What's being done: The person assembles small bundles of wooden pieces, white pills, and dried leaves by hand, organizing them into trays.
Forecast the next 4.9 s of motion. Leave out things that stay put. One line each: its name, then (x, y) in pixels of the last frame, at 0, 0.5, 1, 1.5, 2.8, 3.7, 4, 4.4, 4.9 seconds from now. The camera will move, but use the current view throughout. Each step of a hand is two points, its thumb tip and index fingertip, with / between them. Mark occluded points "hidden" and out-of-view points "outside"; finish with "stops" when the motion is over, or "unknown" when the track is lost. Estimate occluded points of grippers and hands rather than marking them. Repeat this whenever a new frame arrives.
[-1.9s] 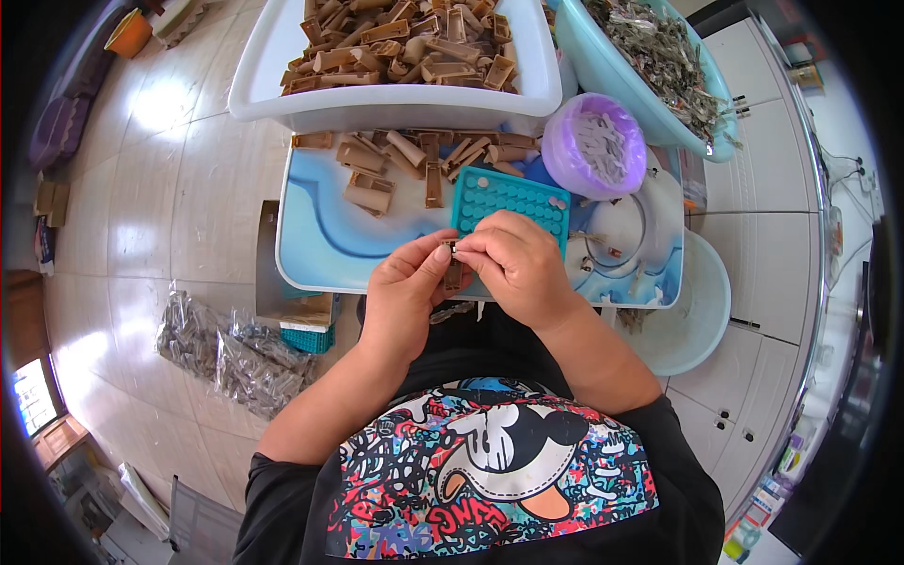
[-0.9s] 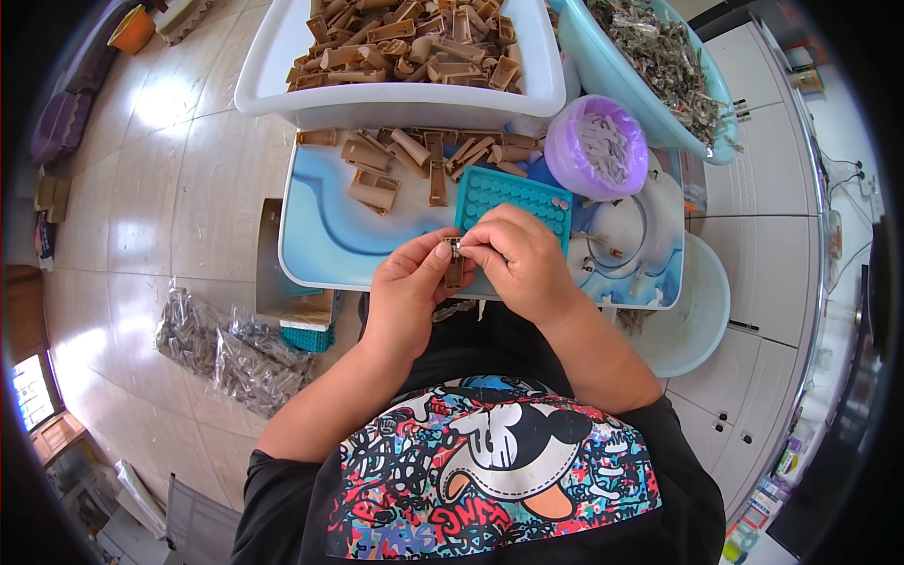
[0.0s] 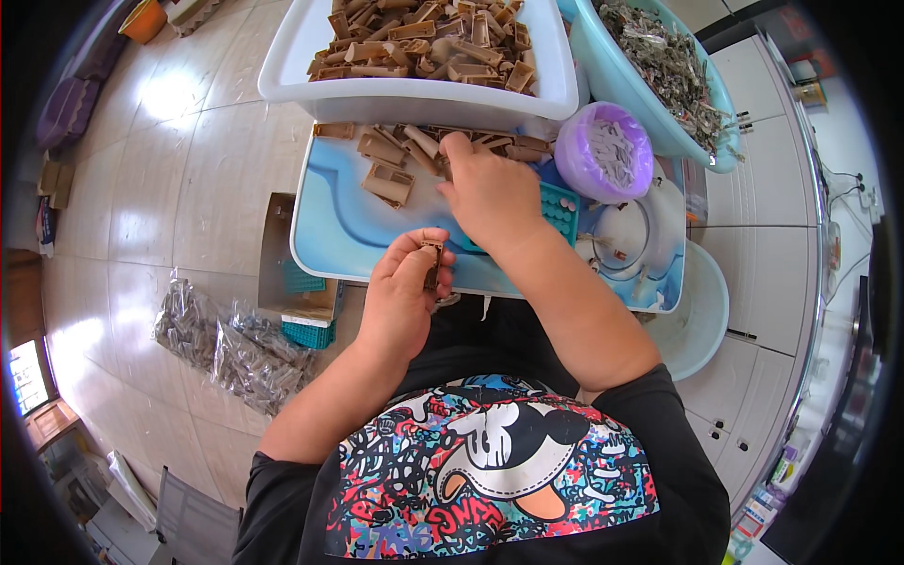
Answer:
brown cork-shaped light casing: (432, 267) (439, 277) (464, 284) (472, 295) (512, 289) (490, 284) (488, 286) (495, 289) (500, 290)
brown casing cover: (445, 169) (469, 219) (487, 270) (487, 298) (516, 287) (492, 284) (490, 287) (497, 289) (503, 291)
small white plastic tab: hidden hidden hidden hidden hidden hidden (610, 131) (635, 145) (532, 266)
left hand: (431, 244)/(441, 233) (436, 252)/(447, 243) (464, 257)/(477, 257) (456, 250)/(493, 259) (508, 309)/(507, 282) (484, 259)/(506, 247) (482, 260)/(500, 253) (487, 263)/(504, 259) (493, 259)/(512, 259)
right hand: (445, 188)/(457, 161) (464, 220)/(469, 199) (484, 289)/(479, 257) (474, 334)/(487, 265) (532, 293)/(526, 270) (601, 132)/(602, 125) (615, 134)/(612, 128) (638, 147)/(641, 142) (555, 262)/(555, 257)

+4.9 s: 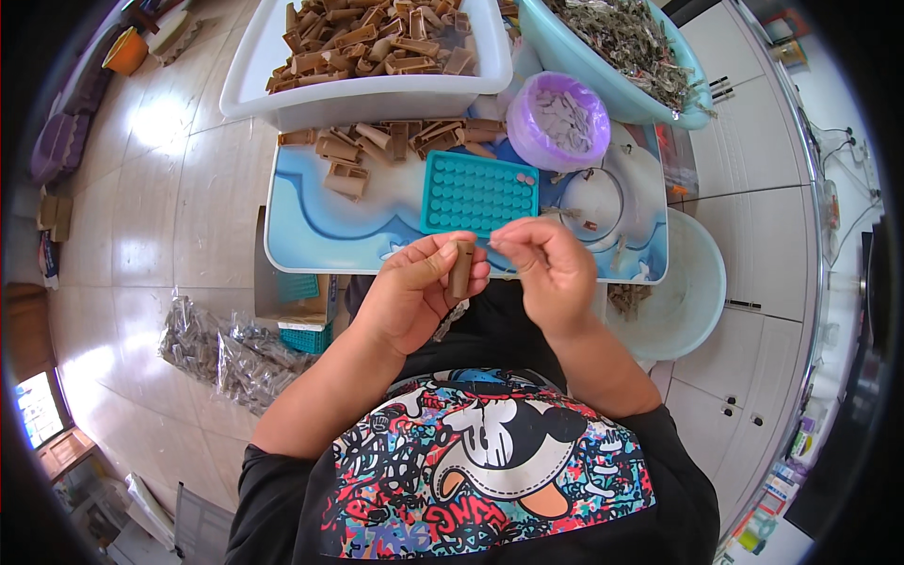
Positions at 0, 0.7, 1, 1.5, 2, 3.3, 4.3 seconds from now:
left hand: (448, 239)/(470, 239) (456, 242)/(481, 242) (455, 244)/(481, 243) (460, 252)/(485, 248) (459, 252)/(477, 250) (350, 202)/(352, 170) (352, 190)/(345, 181)
right hand: (511, 235)/(511, 230) (493, 257)/(503, 255) (487, 259)/(498, 257) (486, 259)/(494, 255) (483, 256)/(491, 251) (669, 287)/(673, 285) (565, 263)/(559, 243)

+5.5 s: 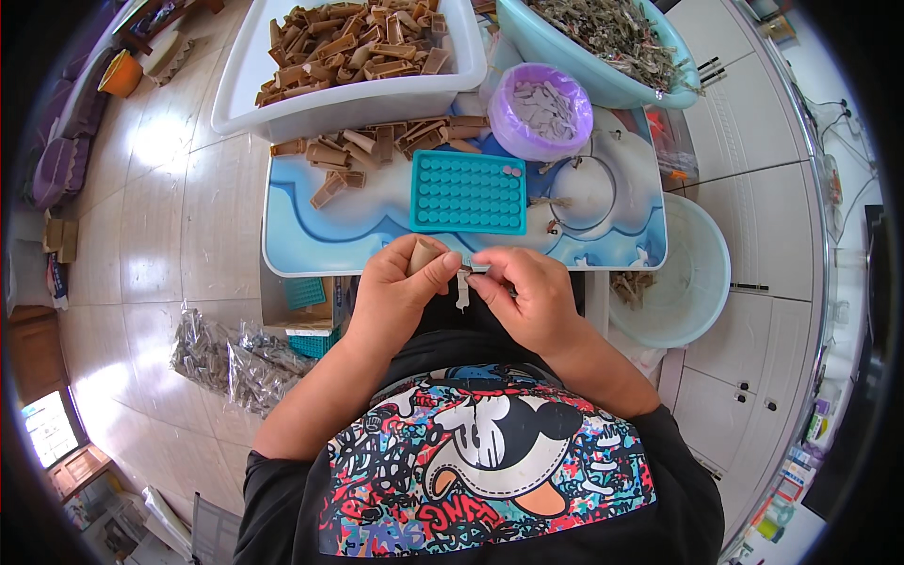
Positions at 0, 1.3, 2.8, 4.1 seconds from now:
brown cork-shaped light casing: (425, 257) (427, 250) (451, 269) (434, 262)
LED wire light module: (473, 268) (472, 278) (455, 255) (442, 251)
left hand: (457, 256)/(451, 261) (440, 250)/(444, 247) (443, 250)/(457, 241) (429, 241)/(439, 234)
right hand: (477, 279)/(478, 254) (479, 290)/(482, 279) (461, 271)/(469, 257) (459, 289)/(450, 272)

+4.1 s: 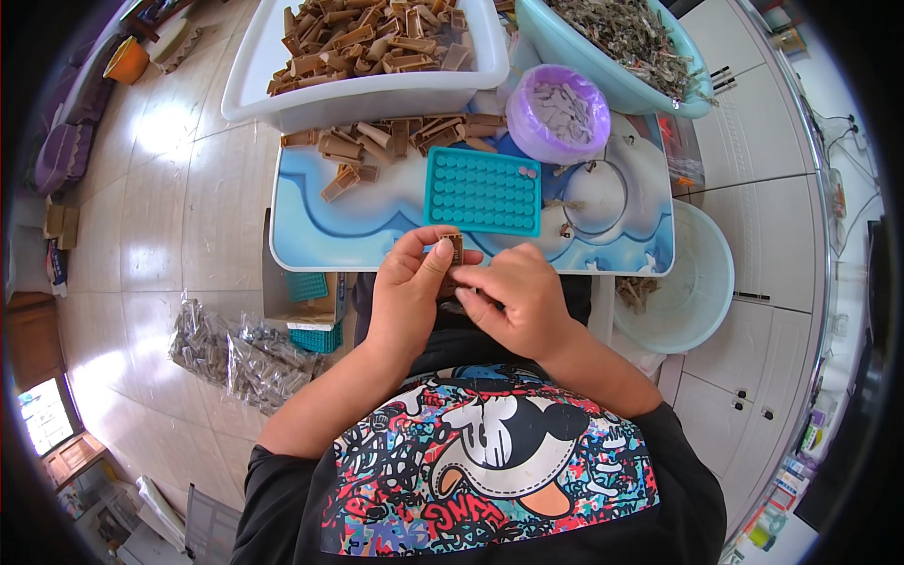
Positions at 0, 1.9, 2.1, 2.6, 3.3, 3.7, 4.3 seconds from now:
empty teal plastic tray: (483, 191) (483, 191) (483, 191) (483, 195) (461, 159) (297, 300) (280, 323)
brown cork-shaped light casing: (451, 261) (457, 245) (454, 247) (446, 257) (467, 284) hidden hidden
LED wire light module: (453, 250) (458, 237) (456, 238) (448, 247) (470, 281) hidden hidden
pair of silver button batteries: (527, 172) (510, 193) (459, 228) hidden hidden hidden hidden
left hand: (443, 239)/(453, 233) (445, 230)/(461, 227) (444, 231)/(461, 227) (442, 236)/(455, 234) (467, 278)/(479, 281) (477, 278)/(486, 275) (468, 291)/(482, 296)
right hand: (471, 290)/(464, 272) (513, 199)/(522, 197) (475, 235)/(478, 229) (513, 239)/(522, 226) (526, 206)/(537, 199) (345, 315)/(350, 305) (285, 330)/(279, 313)

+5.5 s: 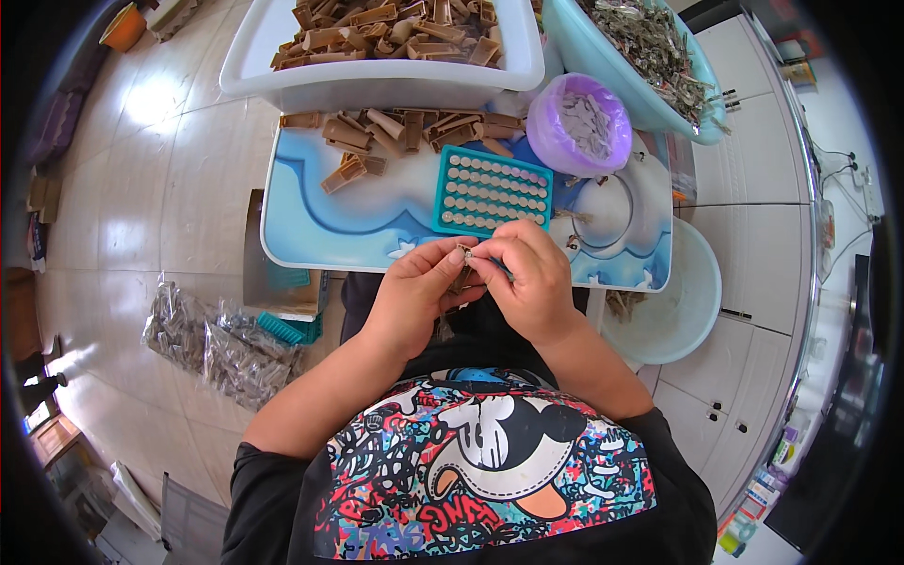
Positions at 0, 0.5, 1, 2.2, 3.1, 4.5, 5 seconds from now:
brown cork-shaped light casing: (460, 271) (458, 269) (422, 268) (416, 263) (418, 261) (438, 278) (450, 271)
brown casing cover: hidden hidden hidden (478, 282) (457, 316) (449, 280) (455, 269)
LED wire light module: (465, 258) (460, 255) (425, 257) (416, 260) (417, 258) (438, 269) hidden
left hand: (456, 249)/(474, 244) (455, 253)/(466, 243) (416, 244)/(430, 241) (411, 227)/(423, 225) (403, 224)/(416, 220) (411, 225)/(471, 237) (452, 259)/(470, 249)
right hand: (478, 258)/(487, 253) (471, 261)/(479, 255) (431, 180)/(439, 166) (463, 306)/(476, 264) (448, 350)/(436, 298) (452, 310)/(440, 228) (446, 308)/(451, 218)

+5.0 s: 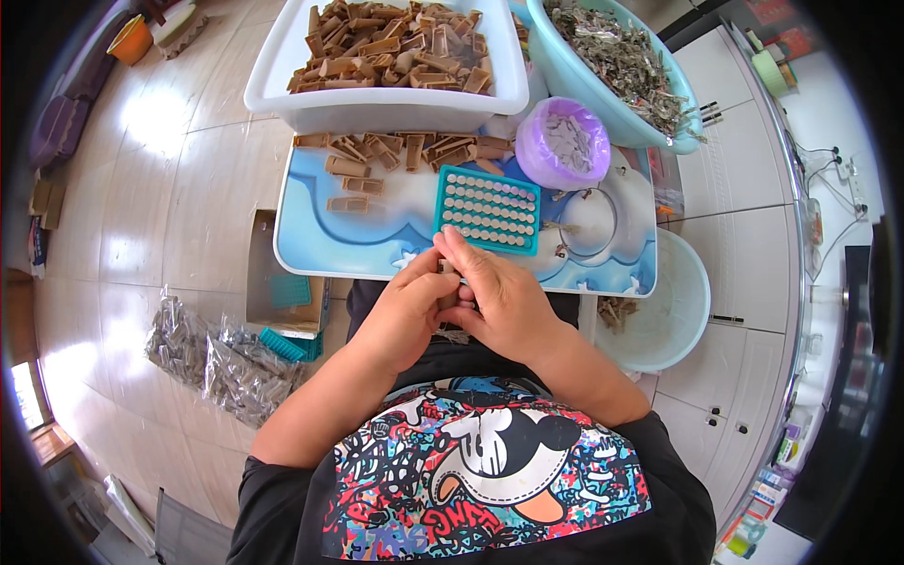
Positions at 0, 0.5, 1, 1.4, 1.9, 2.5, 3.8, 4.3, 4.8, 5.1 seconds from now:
brown cork-shaped light casing: (451, 275) (469, 284) (490, 274) (496, 280) (490, 299) (502, 295) (521, 273) (516, 274) stops
brown casing cover: (455, 274) (475, 280) (493, 273) (499, 279) (491, 299) (504, 295) (523, 273) (517, 274) stops
left hand: (453, 264)/(468, 256) (482, 300)/(462, 229) (482, 288)/(478, 272) (490, 279)/(494, 276) (490, 278)/(505, 277) (505, 276)/(515, 278) (513, 251)/(531, 247) (506, 252)/(525, 246) stops
right hand: (447, 312)/(451, 226) (476, 293)/(473, 255) (505, 275)/(500, 256) (514, 277)/(499, 264) (570, 239)/(567, 232) (565, 139)/(569, 134) (549, 261)/(554, 256) (543, 266)/(550, 261) (540, 265)/(545, 260) (533, 266)/(544, 254)

